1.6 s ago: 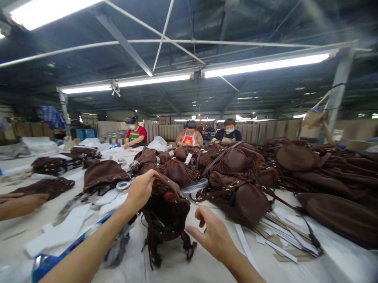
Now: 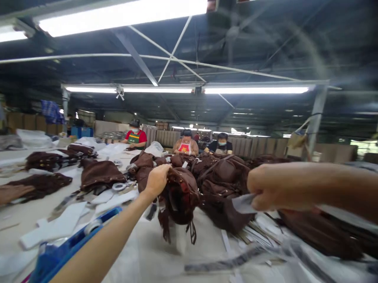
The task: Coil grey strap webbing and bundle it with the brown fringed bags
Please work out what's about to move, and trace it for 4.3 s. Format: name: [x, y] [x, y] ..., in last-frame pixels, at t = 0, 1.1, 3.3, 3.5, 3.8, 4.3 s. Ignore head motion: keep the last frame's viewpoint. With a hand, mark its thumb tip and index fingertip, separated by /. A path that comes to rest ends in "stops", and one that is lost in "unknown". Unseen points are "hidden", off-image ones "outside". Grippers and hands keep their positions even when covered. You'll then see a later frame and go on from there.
brown drawstring bag: [179, 197] [189, 219] stops
grey plastic-wrapped strap: hidden [294, 241] outside outside [225, 281] outside
left hand: [166, 172]/[171, 171] [188, 206]/[190, 214] [216, 282]/[234, 282] outside [214, 269]/[217, 274] unknown

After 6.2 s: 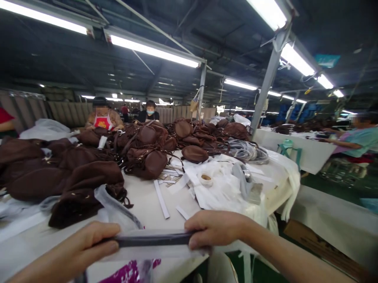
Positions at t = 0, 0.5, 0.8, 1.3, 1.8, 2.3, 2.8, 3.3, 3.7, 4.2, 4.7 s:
grey plastic-wrapped strap: [151, 238] [140, 205] [100, 245] [79, 267] [97, 259] [101, 239] [109, 239] [107, 239] [110, 236] [112, 234] [118, 230]
right hand: [188, 250]/[197, 251] [168, 200]/[167, 202] [152, 228]/[150, 230] [150, 230]/[151, 231] [169, 220]/[169, 226] [165, 220]/[165, 225] [170, 220]/[170, 226] [170, 221]/[165, 225] [167, 227]/[164, 232] [170, 228]/[172, 231] [172, 236]/[172, 241]

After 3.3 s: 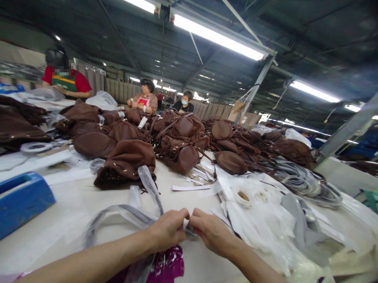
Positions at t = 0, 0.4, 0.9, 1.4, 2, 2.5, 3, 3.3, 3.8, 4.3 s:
grey plastic-wrapped strap: [136, 216] [139, 215] [141, 214] [146, 213] [151, 213] [147, 228] [153, 232] [200, 227] stops
left hand: [181, 235]/[188, 227] [184, 231]/[186, 232] [180, 232]/[186, 235] [189, 239]/[203, 228] [195, 245]/[206, 235] [200, 239]/[201, 239] [197, 235]/[201, 235] [192, 231]/[198, 233] [194, 230]/[197, 232] [192, 231]/[195, 234]
right hand: [199, 229]/[192, 231] [194, 234]/[190, 238] [196, 236]/[198, 240] [198, 246]/[197, 253] [206, 240]/[206, 245] [208, 243]/[206, 245] [209, 235]/[205, 237] [213, 235]/[204, 236] [208, 235]/[205, 234] [207, 237]/[204, 233]

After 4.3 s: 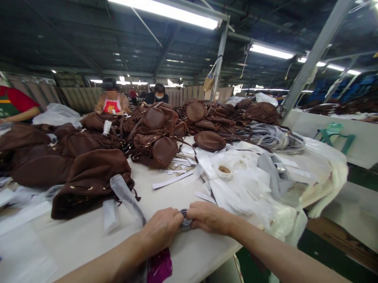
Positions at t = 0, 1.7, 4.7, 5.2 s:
grey plastic-wrapped strap: [185, 219] [155, 232] [179, 211] [179, 215]
left hand: [177, 226]/[181, 228] [76, 216]/[94, 210] unknown
right hand: [192, 227]/[189, 224] [197, 226]/[197, 226] [188, 209]/[184, 208] [179, 210]/[177, 209]

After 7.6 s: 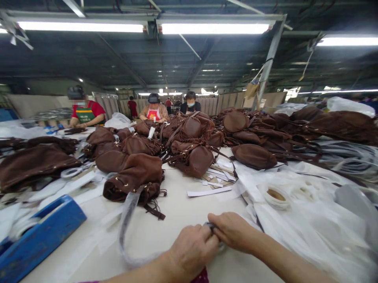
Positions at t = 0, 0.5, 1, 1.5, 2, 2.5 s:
grey plastic-wrapped strap: [213, 234] [209, 224] [212, 232] [210, 235] [211, 227] [210, 223]
left hand: [212, 248]/[214, 244] [200, 243]/[212, 237] [198, 242]/[209, 240] [194, 243]/[206, 242] [207, 250]/[218, 245] [205, 238]/[212, 238]
right hand: [216, 228]/[213, 228] [217, 225]/[213, 224] [211, 224]/[209, 220] [215, 228]/[211, 226] [219, 228]/[217, 227] [216, 220]/[215, 219]

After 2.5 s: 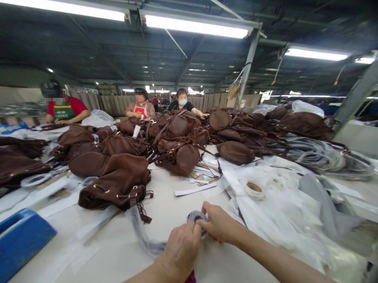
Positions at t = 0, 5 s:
grey plastic-wrapped strap: [197, 221] [165, 211]
left hand: [192, 237]/[199, 236] [170, 224]/[170, 217]

